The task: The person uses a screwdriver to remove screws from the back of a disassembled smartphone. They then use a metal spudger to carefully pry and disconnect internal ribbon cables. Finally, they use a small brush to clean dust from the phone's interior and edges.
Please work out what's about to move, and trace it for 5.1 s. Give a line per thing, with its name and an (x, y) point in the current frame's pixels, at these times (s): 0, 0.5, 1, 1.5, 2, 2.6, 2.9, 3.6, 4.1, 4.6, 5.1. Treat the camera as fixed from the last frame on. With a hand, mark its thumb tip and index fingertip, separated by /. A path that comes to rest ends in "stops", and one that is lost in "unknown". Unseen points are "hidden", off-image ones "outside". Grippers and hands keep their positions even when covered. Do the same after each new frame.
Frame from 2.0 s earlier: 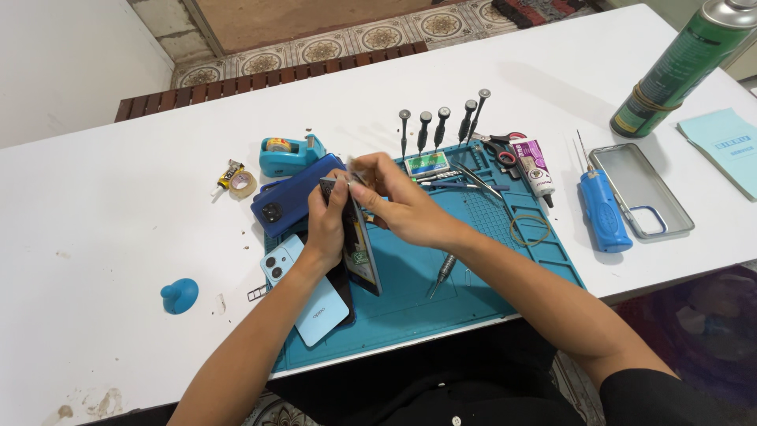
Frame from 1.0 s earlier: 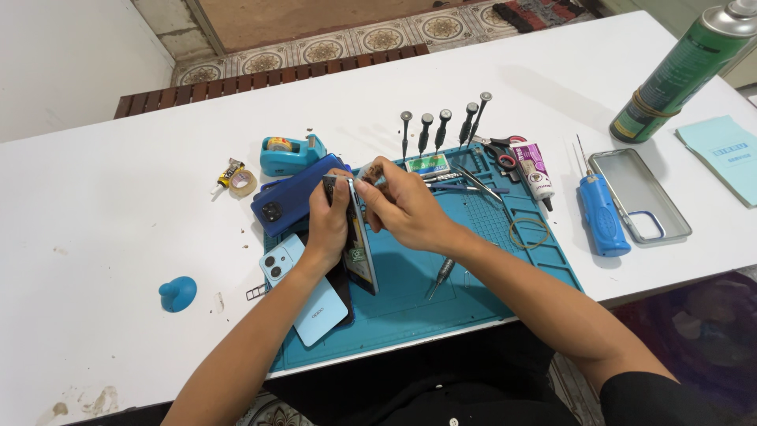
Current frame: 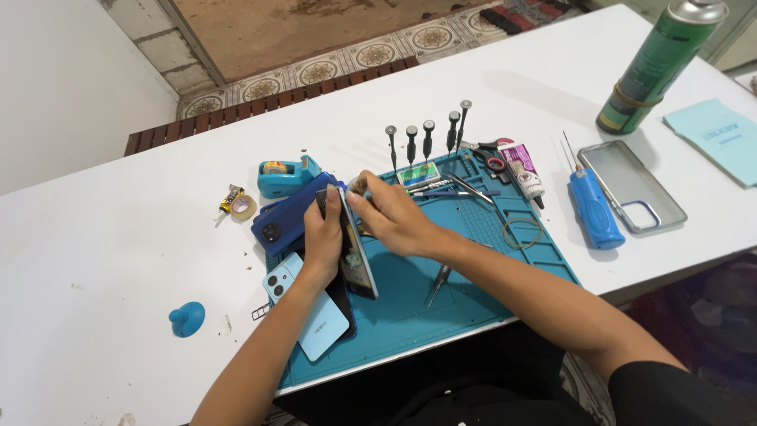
thin pry card: (357, 186) (364, 179) (363, 185) (366, 192) (371, 188) (366, 197) (368, 196) (367, 211) (368, 213) (368, 205) (365, 204)
left hand: (331, 176)/(345, 198) (348, 180)/(341, 190) (332, 178)/(355, 200) (336, 180)/(361, 204) (340, 182)/(369, 202) (338, 182)/(365, 203) (341, 179)/(364, 200) (336, 180)/(367, 212) (336, 183)/(366, 215) (334, 183)/(363, 211) (332, 185)/(362, 209)
right hand: (349, 195)/(354, 206) (355, 188)/(358, 201) (354, 197)/(367, 222) (352, 203)/(369, 236) (358, 192)/(386, 235) (351, 199)/(371, 241) (354, 196)/(376, 240) (369, 220)/(385, 248) (374, 222)/(387, 247) (364, 211)/(379, 242) (357, 210)/(370, 235)

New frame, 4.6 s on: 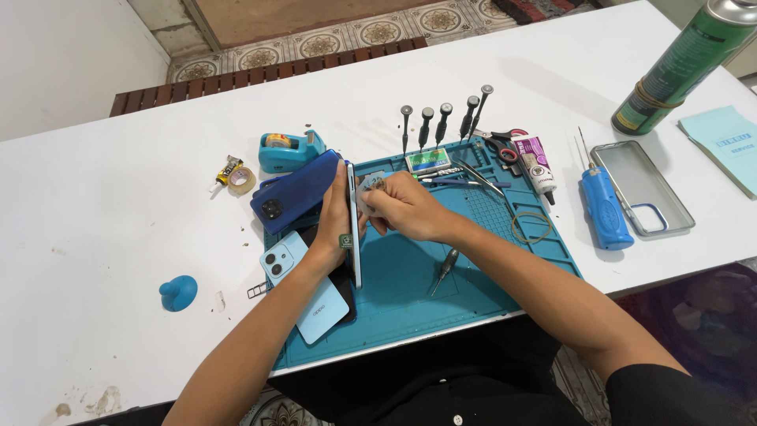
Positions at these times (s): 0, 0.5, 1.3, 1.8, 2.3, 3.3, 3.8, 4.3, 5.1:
disassembled smartphone: (354, 226) (354, 225) (350, 225) (342, 223) (341, 223) (362, 211) (360, 211) (353, 220) (355, 219)
thin pry card: (371, 188) (370, 186) (366, 186) (357, 182) (360, 206) (370, 196) (364, 197) (358, 198) (358, 192)
left hand: (338, 162)/(365, 194) (336, 164)/(364, 192) (334, 160)/(362, 191) (326, 156)/(350, 192) (326, 160)/(350, 187) (322, 160)/(350, 172) (318, 160)/(348, 172) (312, 167)/(341, 182) (313, 168)/(338, 180)
right hand: (367, 194)/(381, 226) (361, 192)/(371, 219) (354, 188)/(358, 212) (348, 197)/(356, 200) (350, 216)/(353, 199) (369, 190)/(371, 194) (359, 201)/(364, 202) (360, 192)/(358, 194) (357, 201)/(359, 195)

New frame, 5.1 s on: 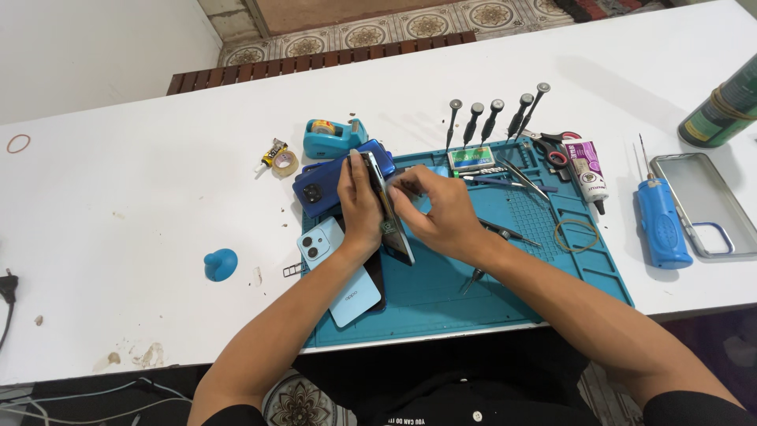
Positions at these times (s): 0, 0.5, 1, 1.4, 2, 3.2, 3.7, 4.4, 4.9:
right hand: (394, 193)/(396, 187) (396, 187)/(405, 191) (398, 187)/(405, 191) (398, 190)/(403, 191) (397, 190)/(399, 185) (395, 191)/(393, 178) (383, 204)/(386, 182) (395, 189)/(404, 199) (397, 189)/(407, 201)

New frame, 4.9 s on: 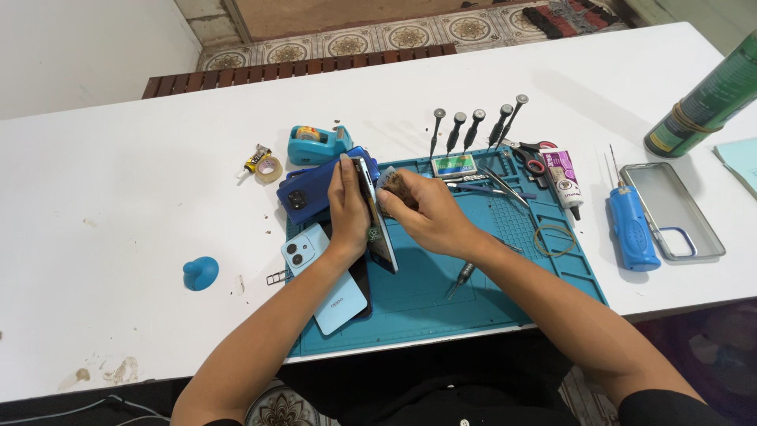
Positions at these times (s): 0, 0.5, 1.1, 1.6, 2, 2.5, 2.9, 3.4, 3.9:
thin pry card: (388, 180) (389, 179) (393, 180) (393, 182) (391, 185) (390, 186) (391, 180) (392, 177) (402, 165)
left hand: (341, 160)/(368, 176) (342, 161)/(368, 176) (348, 163)/(371, 176) (348, 164)/(371, 177) (349, 165)/(369, 178) (353, 165)/(372, 181) (353, 163)/(373, 182) (356, 161)/(377, 179) (366, 159)/(385, 178)
right hand: (381, 196)/(392, 208) (383, 193)/(381, 198) (384, 194)/(383, 194) (384, 195)/(385, 196) (384, 198)/(387, 193) (385, 199)/(388, 197) (384, 194)/(385, 196) (384, 191)/(386, 194) (391, 176)/(389, 183)

